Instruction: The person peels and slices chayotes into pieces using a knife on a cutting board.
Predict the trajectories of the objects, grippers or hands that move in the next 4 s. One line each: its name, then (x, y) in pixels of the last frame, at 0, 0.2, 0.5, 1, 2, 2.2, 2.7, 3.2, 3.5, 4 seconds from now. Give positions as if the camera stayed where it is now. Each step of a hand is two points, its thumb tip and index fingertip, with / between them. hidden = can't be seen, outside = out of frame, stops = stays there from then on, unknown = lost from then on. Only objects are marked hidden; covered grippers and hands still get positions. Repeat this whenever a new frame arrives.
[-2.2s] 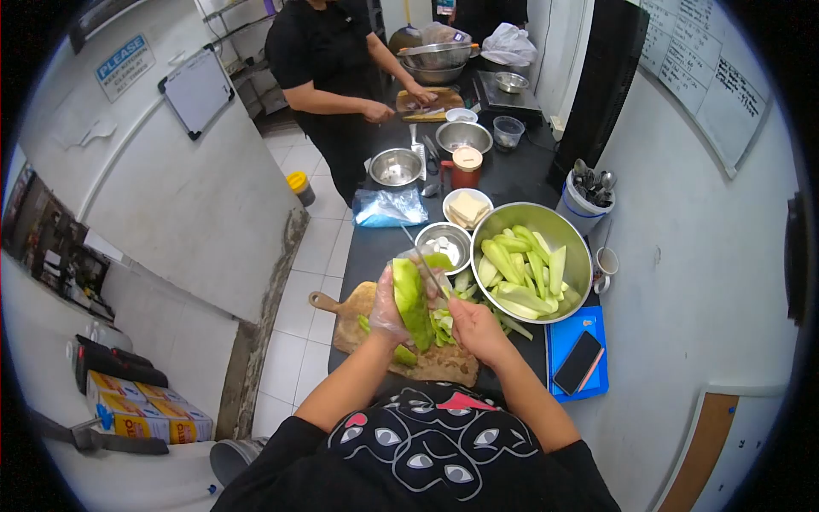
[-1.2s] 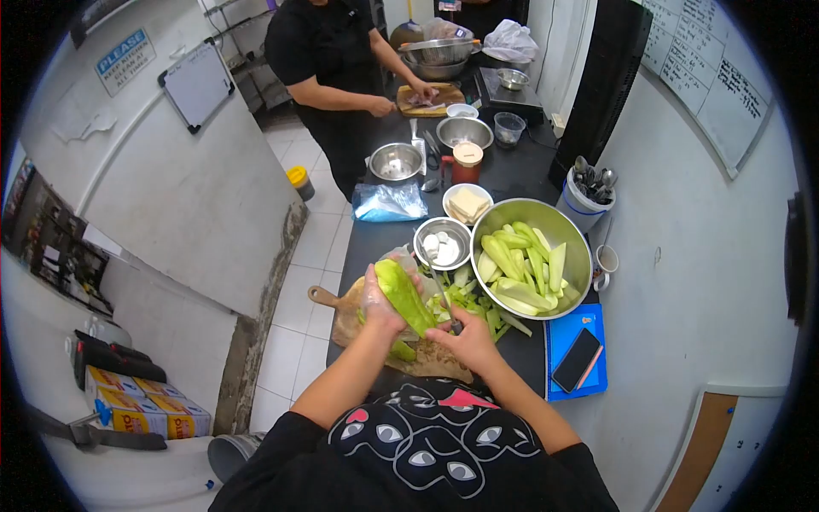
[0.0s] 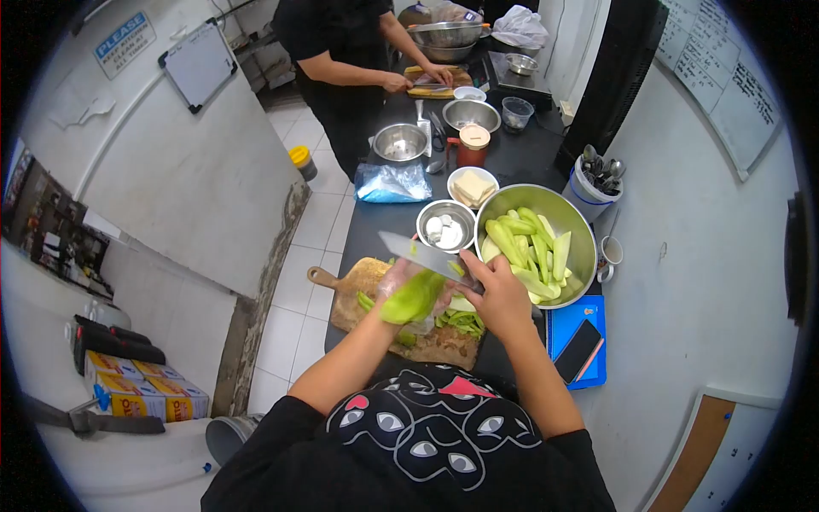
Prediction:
kitchen knife: (439, 262) (439, 286) (431, 311) (435, 308) (442, 297) (440, 302) (441, 299) (438, 279) (438, 269) (462, 272)
green chayote wedge: (412, 297) (404, 288) (401, 264) (398, 257) (409, 268) (405, 263) (409, 271) (420, 291) (420, 296) (417, 305)
left hand: (402, 242)/(441, 249) (394, 241)/(417, 245) (385, 217)/(399, 218) (376, 212)/(387, 211) (394, 215)/(404, 208) (391, 212)/(401, 205) (395, 213)/(406, 211) (401, 225)/(412, 216) (416, 225)/(416, 218) (422, 247)/(433, 242)
right hand: (465, 293)/(466, 255) (458, 315)/(461, 283) (452, 336)/(459, 305) (454, 335)/(462, 299) (462, 320)/(467, 294) (461, 327)/(465, 300) (463, 322)/(469, 296) (459, 307)/(465, 281) (458, 296)/(464, 271) (469, 288)/(471, 295)

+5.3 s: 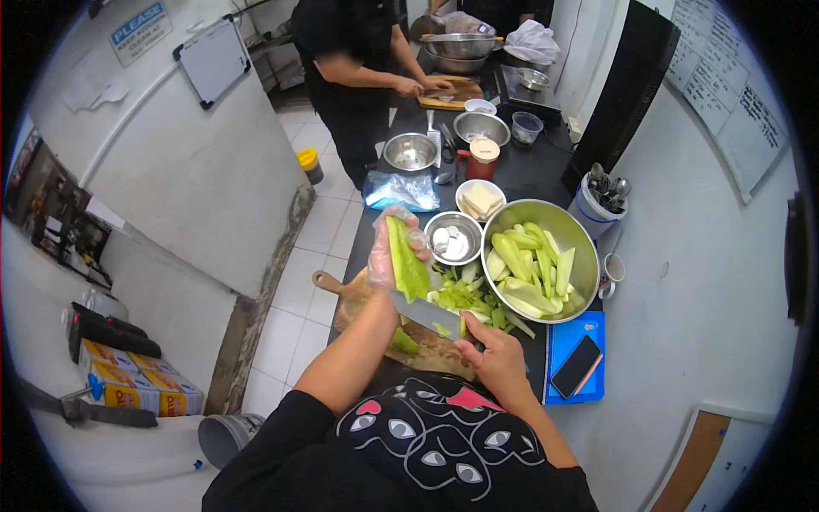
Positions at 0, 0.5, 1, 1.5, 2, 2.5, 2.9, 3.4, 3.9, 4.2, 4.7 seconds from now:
kitchen knife: (436, 319) (428, 310) (432, 293) (435, 277) (431, 270) (446, 287) (445, 308) (433, 329) (425, 310) (430, 292) (427, 308)
green chayote wedge: (406, 262) (410, 277) (414, 298) (415, 301) (416, 303) (413, 302) (406, 296) (405, 288) (414, 296) (424, 306) (412, 292)
left hand: (378, 222)/(395, 214) (399, 229)/(416, 228) (405, 239)/(425, 239) (404, 248)/(425, 237) (397, 252)/(418, 240) (411, 259)/(436, 250) (393, 250)/(409, 243) (390, 245)/(412, 227) (403, 246)/(425, 232) (419, 256)/(443, 245) (401, 242)/(426, 226)
right hand: (455, 347)/(466, 314) (447, 337)/(457, 303) (452, 322)/(460, 293) (451, 304)/(461, 283) (444, 294)/(453, 279) (464, 290)/(444, 317) (460, 330)/(466, 325) (451, 351)/(471, 335) (443, 335)/(463, 312) (453, 319)/(470, 300) (451, 336)/(470, 313)

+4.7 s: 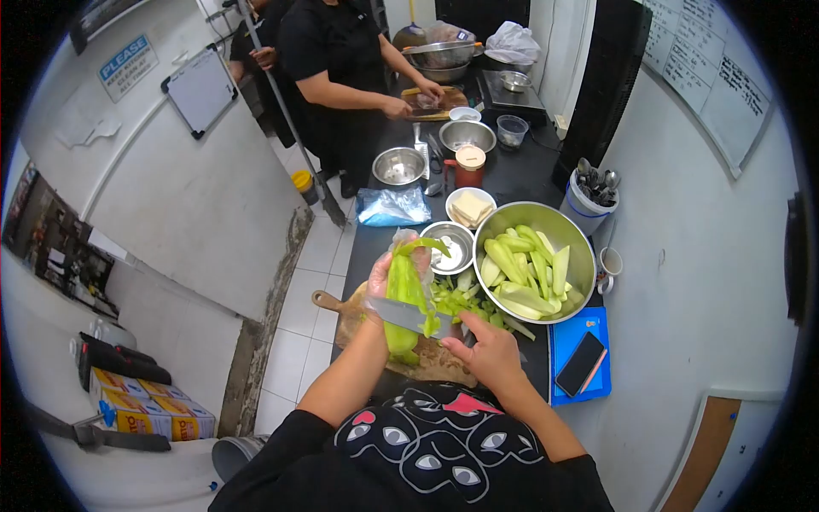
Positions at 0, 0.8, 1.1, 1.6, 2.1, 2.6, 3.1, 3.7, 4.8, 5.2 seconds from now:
kitchen knife: (417, 319) (424, 317) (419, 301) (427, 316) (419, 299) (410, 295) (415, 283) (432, 301) (427, 282) (429, 305)
right hand: (443, 344)/(461, 321) (450, 341)/(468, 314) (445, 323)/(464, 297) (456, 338)/(471, 312) (443, 324)/(461, 297) (436, 317)/(453, 291) (440, 308)/(453, 291) (459, 327)/(478, 305) (444, 305)/(440, 315) (452, 326)/(467, 307)

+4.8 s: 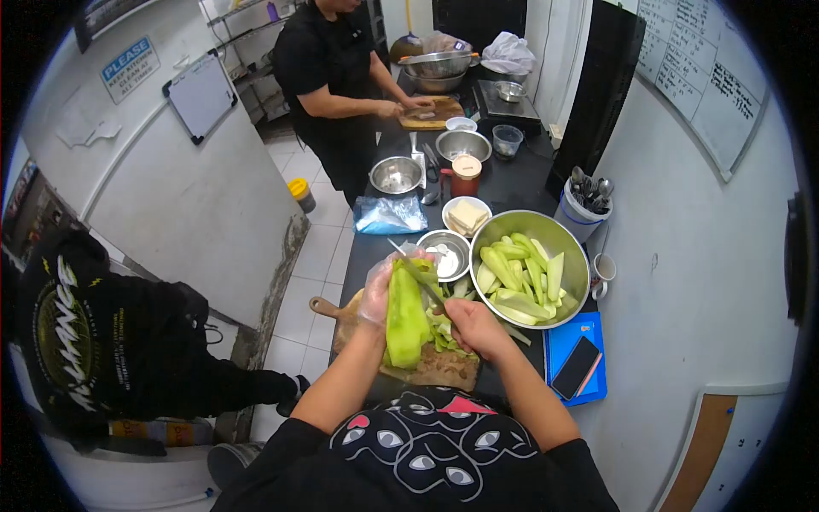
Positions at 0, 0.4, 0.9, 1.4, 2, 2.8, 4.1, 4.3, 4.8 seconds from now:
kitchen knife: (425, 287) (428, 310) (422, 289) (441, 290) (424, 308) (424, 302) (428, 310) (426, 307) (444, 314)
green chayote wedge: (406, 315) (404, 317) (413, 321) (425, 314) (409, 316) (403, 334) (400, 308) (399, 308) (395, 326)
left hand: (393, 266)/(417, 251) (391, 263)/(421, 250) (394, 265)/(422, 256) (406, 267)/(426, 262) (386, 264)/(417, 265) (420, 292)/(420, 274) (377, 270)/(407, 266) (379, 273)/(414, 270) (389, 276)/(407, 286)
right hand: (442, 309)/(438, 320) (450, 330)/(464, 312) (441, 312)/(452, 302) (426, 330)/(428, 316) (443, 332)/(460, 329) (443, 324)/(460, 319) (442, 330)/(451, 327) (442, 330)/(446, 331) (459, 333)/(464, 344)

